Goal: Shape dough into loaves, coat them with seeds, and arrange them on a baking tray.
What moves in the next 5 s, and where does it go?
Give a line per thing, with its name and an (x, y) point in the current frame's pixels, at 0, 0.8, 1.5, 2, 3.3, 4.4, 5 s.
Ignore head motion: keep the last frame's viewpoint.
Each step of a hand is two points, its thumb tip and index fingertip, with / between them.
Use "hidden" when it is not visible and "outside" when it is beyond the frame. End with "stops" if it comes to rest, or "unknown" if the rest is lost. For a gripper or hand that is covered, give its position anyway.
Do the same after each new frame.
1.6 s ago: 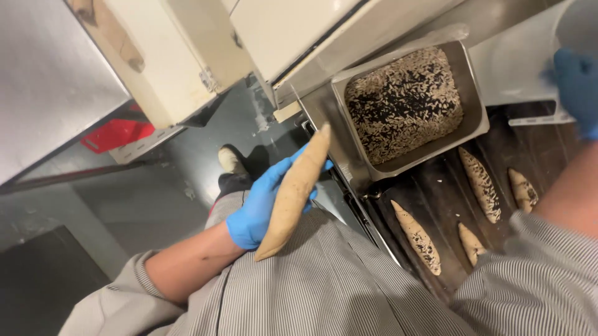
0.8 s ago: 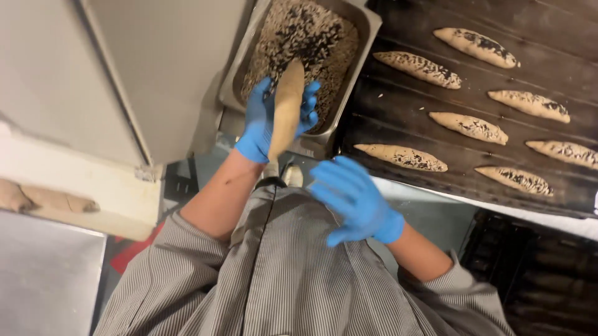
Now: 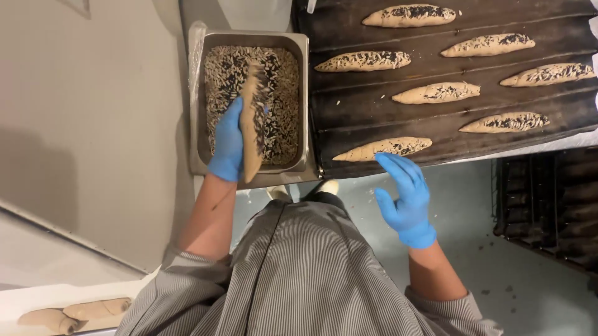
tapered dough loaf: (253, 119) outside outside outside hidden hidden hidden
tapered dough loaf: (98, 309) (98, 309) (98, 309) (98, 309) (98, 309) (98, 309) (168, 283)
cream hinged flap of the dough moulder: (70, 322) hidden hidden hidden outside outside outside
left hand: (240, 102)/(250, 95) (594, 42)/(580, 40) outside (468, 137)/(451, 121) outside outside outside
right hand: (375, 189)/(382, 160) outside outside (559, 16)/outside (241, 316)/(244, 304) (231, 325)/(234, 310) (168, 317)/(162, 301)

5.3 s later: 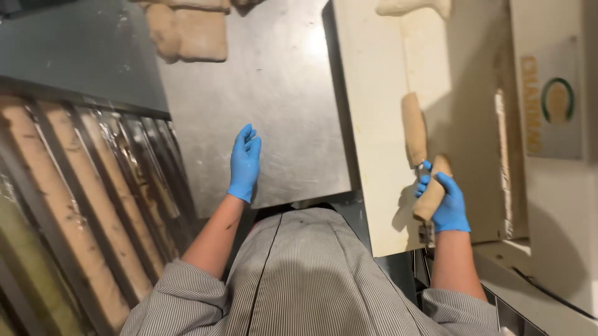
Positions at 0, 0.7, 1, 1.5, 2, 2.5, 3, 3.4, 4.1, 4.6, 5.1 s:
tapered dough loaf: (433, 189) (291, 131) (295, 157) (304, 121) (317, 107) (318, 136) (299, 179) (218, 158) stops
wheeled stainless steel table: (252, 98) (252, 98) (252, 98) (252, 98) (252, 98) (252, 98) (252, 98) (252, 98) (265, 109) (254, 122) (273, 96)
cream hinged flap of the dough moulder: (378, 126) (378, 126) (378, 126) (378, 126) (378, 126) (378, 126) (378, 126) (378, 126) (373, 179) (380, 198) (403, 170)
left hand: (257, 138)/(248, 125) (305, 102)/(296, 78) (297, 179)/(299, 153) (304, 115)/(288, 83) (311, 85)/(284, 54) (301, 148)/(289, 111) (282, 209)/(287, 179) (246, 182)/(234, 165) (162, 172)/(191, 156) (114, 183)/(149, 164) (190, 215)/(190, 220)
right hand: (436, 175)/(424, 166) (307, 103)/(309, 90) (300, 185)/(313, 160) (313, 117)/(340, 93) (336, 88)/(373, 68) (334, 148)/(365, 122) (313, 197)/(334, 164) (349, 196)/(376, 180) (363, 227)/(371, 239) (372, 233)/(379, 245) (359, 208)/(362, 217)

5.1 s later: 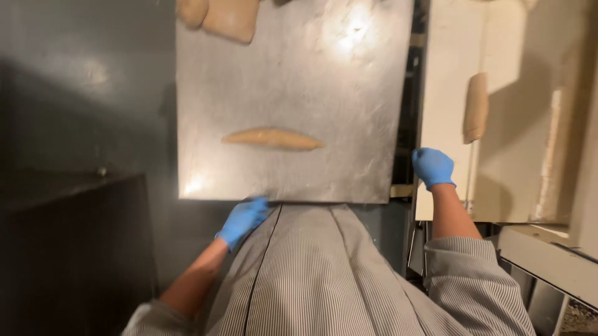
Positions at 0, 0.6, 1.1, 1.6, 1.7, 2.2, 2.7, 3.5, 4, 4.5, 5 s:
tapered dough loaf: (273, 139) (269, 153) (393, 216) (563, 302) (592, 321) outside outside outside outside outside outside
cream hinged flap of the dough moulder: (448, 103) (423, 107) (386, 72) stops
left hand: (257, 201)/(257, 206) (267, 163)/(272, 137) unknown
right hand: (414, 152)/(418, 161) (444, 170)/(449, 181) (506, 325)/(500, 328) outside outside outside outside outside outside outside outside

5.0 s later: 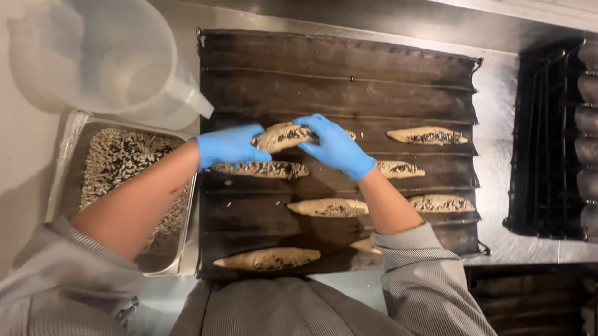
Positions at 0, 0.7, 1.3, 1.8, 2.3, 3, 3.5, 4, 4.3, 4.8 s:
tapered dough loaf: (283, 137) (269, 90) (294, 90) stops
left hand: (267, 153)/(266, 144) (245, 84)/(246, 77) outside outside outside outside outside outside outside outside
right hand: (299, 146)/(292, 125) (273, 104)/(275, 72) (175, 221)/(172, 222) outside outside outside outside outside outside outside

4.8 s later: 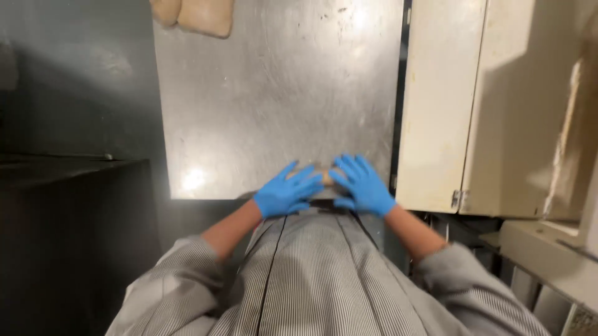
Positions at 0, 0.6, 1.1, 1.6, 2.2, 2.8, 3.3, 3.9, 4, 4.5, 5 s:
tapered dough loaf: (322, 178) (304, 111) (335, 200) (581, 294) (562, 306) outside outside outside outside outside hidden
left hand: (306, 202)/(321, 178) (303, 127)/(308, 96) (382, 219)/(395, 218) outside outside outside outside outside outside outside outside
right hand: (332, 194)/(331, 162) (411, 141)/(432, 113) outside outside outside outside outside outside outside outside outside

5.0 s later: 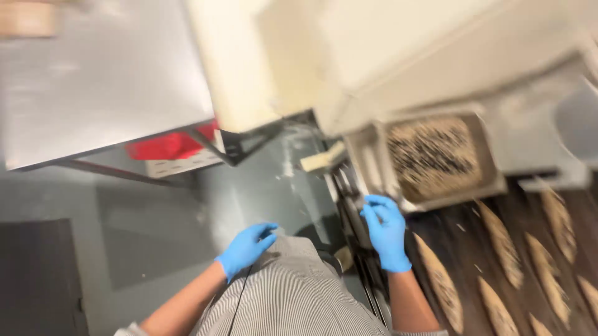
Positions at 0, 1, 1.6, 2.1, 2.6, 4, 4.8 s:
flat square piece of dough: (28, 19) (28, 19) (28, 19) (28, 19) (28, 19) (192, 99) (189, 102)
left hand: (276, 236)/(278, 224) (6, 50)/outside outside (42, 2)/outside (44, 64)/(28, 50) (111, 27)/(129, 30) (112, 15)/(140, 20)
right hand: (365, 208)/(365, 210) (122, 66)/(124, 61) (86, 75)/(92, 72) (75, 16)/(93, 15) outside (154, 40)/(160, 41) (101, 17)/(130, 29)

